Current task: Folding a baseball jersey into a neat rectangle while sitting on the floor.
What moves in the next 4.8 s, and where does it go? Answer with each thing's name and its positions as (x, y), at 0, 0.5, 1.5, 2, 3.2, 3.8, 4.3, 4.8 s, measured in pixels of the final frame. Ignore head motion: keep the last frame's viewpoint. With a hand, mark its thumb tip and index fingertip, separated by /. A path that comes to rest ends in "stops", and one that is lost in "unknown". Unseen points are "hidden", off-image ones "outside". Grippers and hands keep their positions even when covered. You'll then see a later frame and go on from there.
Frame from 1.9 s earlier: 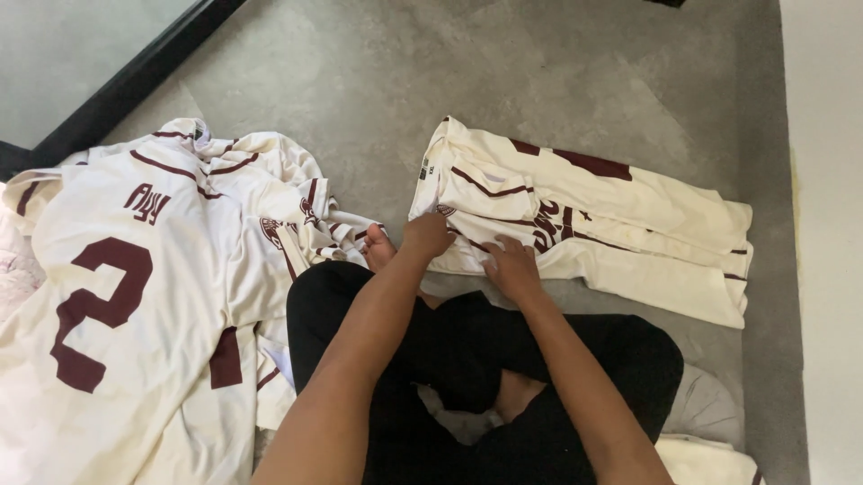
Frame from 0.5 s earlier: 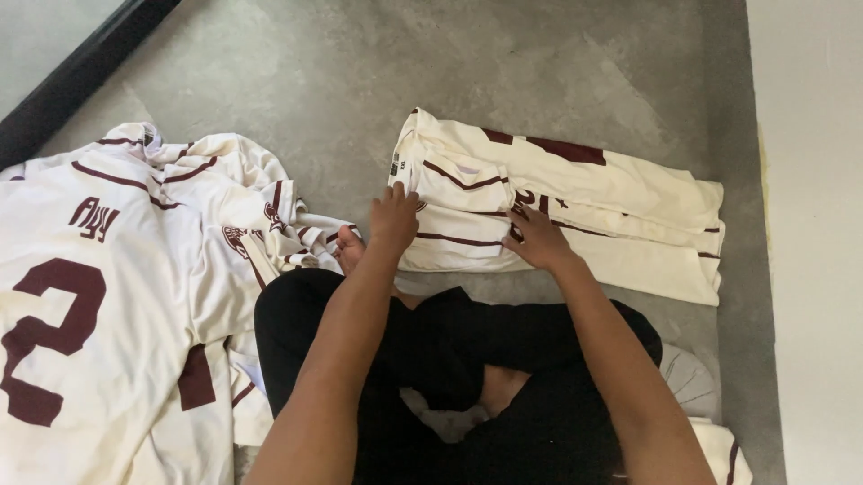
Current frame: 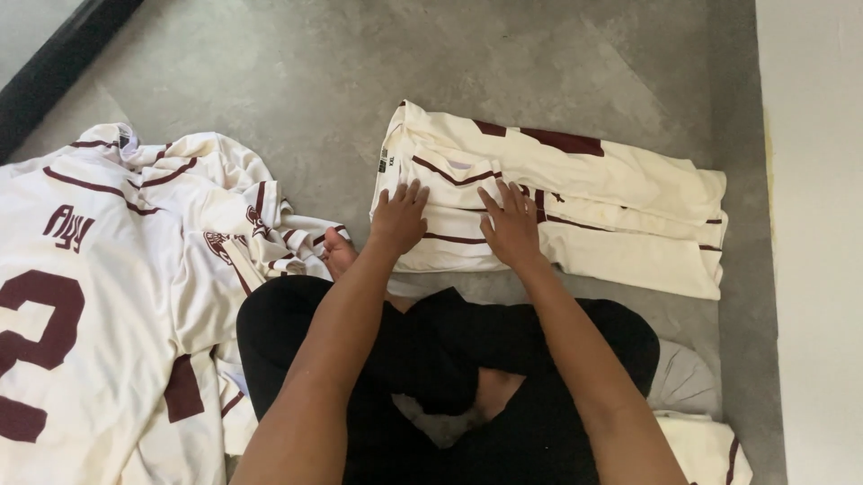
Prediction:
cream baseball jersey with maroon trim: (546, 202) (548, 196) (544, 202) (535, 199) (499, 197) (496, 200) (496, 194) (493, 193)
left hand: (424, 220)/(426, 191) (424, 218)/(417, 187) (427, 236)/(430, 200) (408, 228)/(409, 191) (388, 236)/(395, 178) (439, 233)/(437, 196) (440, 231)/(436, 197) (453, 216)/(446, 186)
right hand: (485, 218)/(481, 190) (481, 215)/(497, 188) (461, 250)/(466, 211) (485, 224)/(492, 193) (543, 253)/(565, 222) (543, 255)/(559, 214) (641, 241)/(657, 236) (652, 231)/(660, 227)

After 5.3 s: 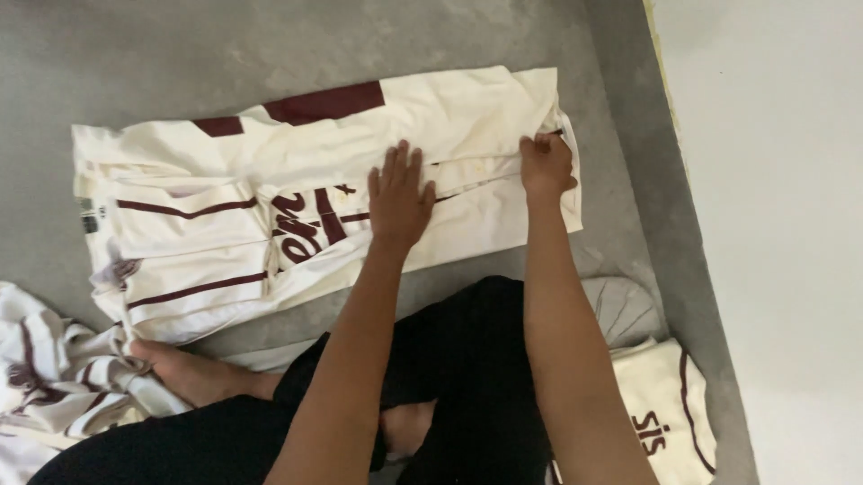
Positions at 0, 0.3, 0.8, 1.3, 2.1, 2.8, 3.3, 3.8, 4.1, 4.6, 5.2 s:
cream baseball jersey with maroon trim: (337, 199) (330, 203) (332, 202) (334, 200) (338, 198) (367, 210) (361, 216) (360, 210) (353, 210) (333, 210) (340, 209)
left hand: (433, 186)/(418, 151) (429, 190)/(416, 154) (430, 185)/(417, 151) (431, 188)/(417, 152) (433, 187)/(420, 154) (407, 202)/(382, 165) (333, 298)/(286, 217) (346, 288)/(312, 207) (338, 283)/(303, 202) (312, 292)/(281, 203) (354, 262)/(324, 212)
right hand: (524, 143)/(535, 141) (554, 140)/(557, 137) (544, 77)/(550, 84) (494, 111)/(506, 71) (537, 185)/(539, 177) (450, 231)/(446, 176) (430, 267)/(418, 182) (434, 261)/(437, 176) (429, 258)/(433, 178) (463, 245)/(466, 167) (490, 195)/(512, 156)

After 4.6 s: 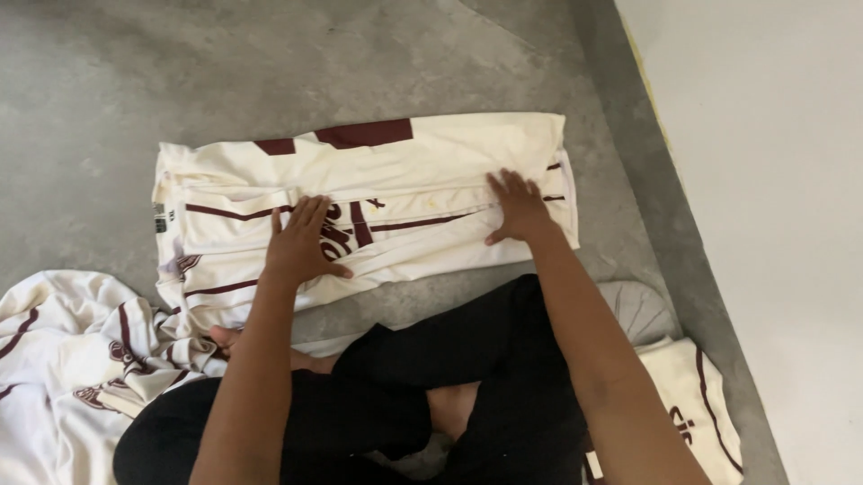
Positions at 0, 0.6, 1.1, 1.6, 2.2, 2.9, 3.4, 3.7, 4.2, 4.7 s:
cream baseball jersey with maroon trim: (371, 209) (377, 208) (371, 209) (365, 206) (359, 207) (364, 203) (368, 195) (372, 193) (327, 209) (330, 214)
left hand: (349, 280)/(328, 201) (389, 253)/(364, 209) (388, 232)/(367, 195) (525, 211)/(514, 175) (534, 210)/(526, 176) (534, 213)/(525, 177) (552, 161)/(532, 154) (520, 150)/(518, 148) (403, 200)/(402, 187) (420, 253)/(407, 258)
right hand: (486, 247)/(488, 177) (510, 201)/(530, 168) (539, 177)/(564, 167) (550, 184)/(564, 185) (546, 176)/(561, 174) (533, 172)/(540, 175) (544, 162)/(542, 166) (525, 151)/(514, 163) (410, 199)/(423, 188) (472, 223)/(478, 202)

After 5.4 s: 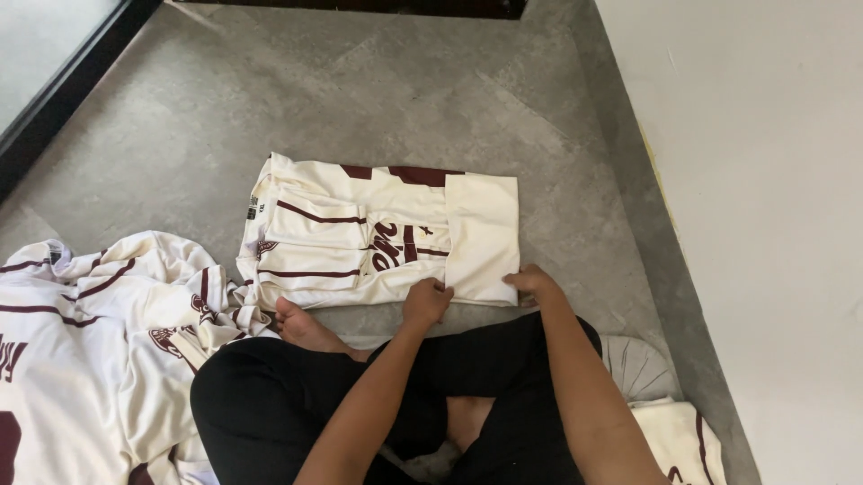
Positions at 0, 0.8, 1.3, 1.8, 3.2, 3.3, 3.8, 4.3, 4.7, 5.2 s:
cream baseball jersey with maroon trim: (384, 236) (385, 235) (383, 238) (387, 231) (393, 231) (393, 231) (388, 234) (410, 237) (412, 230) (387, 235)
left hand: (449, 290)/(442, 291) (453, 291)/(444, 298) (453, 291)/(443, 296) (453, 281)/(439, 286) (511, 223)/(481, 214) (508, 230)/(483, 216) (494, 229)/(477, 235) (523, 223)/(510, 226) (500, 199)/(489, 201) (327, 242)/(303, 252)
right hand: (503, 279)/(517, 274) (525, 210)/(528, 197) (474, 186)/(473, 183) (527, 200)/(540, 200) (509, 240)/(493, 225) (510, 242)/(494, 225) (507, 238)/(492, 228) (527, 222)/(518, 228) (493, 190)/(490, 197) (449, 247)/(467, 235)

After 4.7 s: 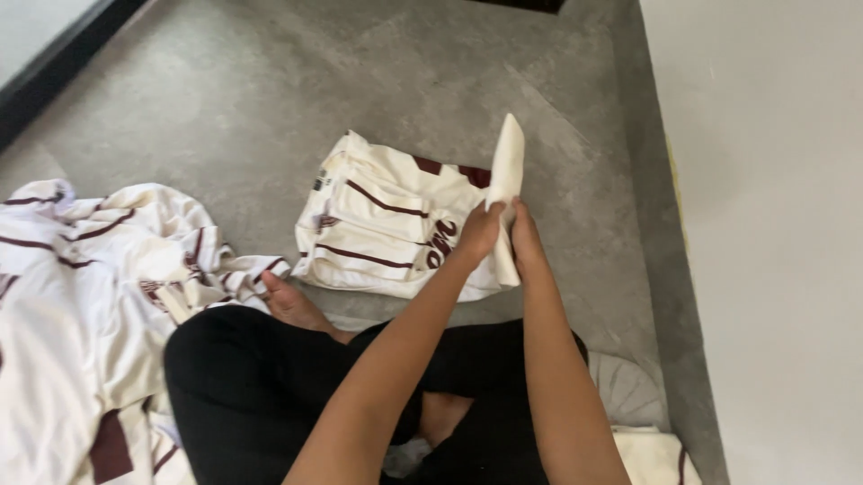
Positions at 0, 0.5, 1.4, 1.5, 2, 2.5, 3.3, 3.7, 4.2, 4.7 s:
cream baseball jersey with maroon trim: (411, 220) (388, 222) (409, 217) (411, 214) (410, 213) (397, 222) (403, 229) (409, 227) (403, 228) (398, 232)
left hand: (506, 199)/(496, 201) (326, 220)/(302, 227) (350, 220)/(349, 219) (364, 233)/(341, 223) (348, 227)/(333, 222) (348, 236)/(303, 233) (357, 243)/(345, 238) (362, 242)/(343, 235) (366, 243)/(342, 232) (356, 241)/(337, 231)
right hand: (499, 190)/(497, 197) (449, 242)/(470, 232) (459, 258)/(472, 256) (463, 255)/(475, 256) (449, 261)/(459, 265) (451, 245)/(458, 251) (424, 279)/(435, 296) (498, 251)/(504, 251) (479, 262)/(487, 255) (474, 267)/(486, 260)

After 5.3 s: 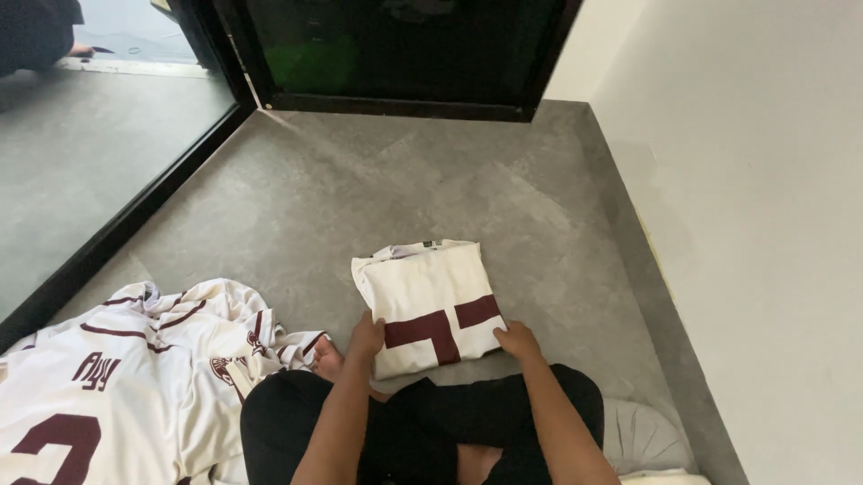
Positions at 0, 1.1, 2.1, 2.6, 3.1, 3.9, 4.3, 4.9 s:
cream baseball jersey with maroon trim: (431, 306) (426, 311) (435, 306) (434, 299) (434, 291) (432, 292) (432, 285) (412, 279)
left hand: (382, 317)/(369, 312) (379, 322)/(367, 320) (374, 282)/(366, 285) (373, 269)/(368, 274) (366, 258)/(364, 260) (381, 271)/(354, 260) (416, 264)/(406, 251) (430, 265)/(425, 276)
right hand: (488, 332)/(502, 327) (475, 326)/(493, 319) (479, 273)/(491, 268) (474, 259)/(479, 261) (489, 257)/(489, 260) (472, 262)/(492, 250) (469, 269)/(478, 270) (438, 290)/(428, 266)

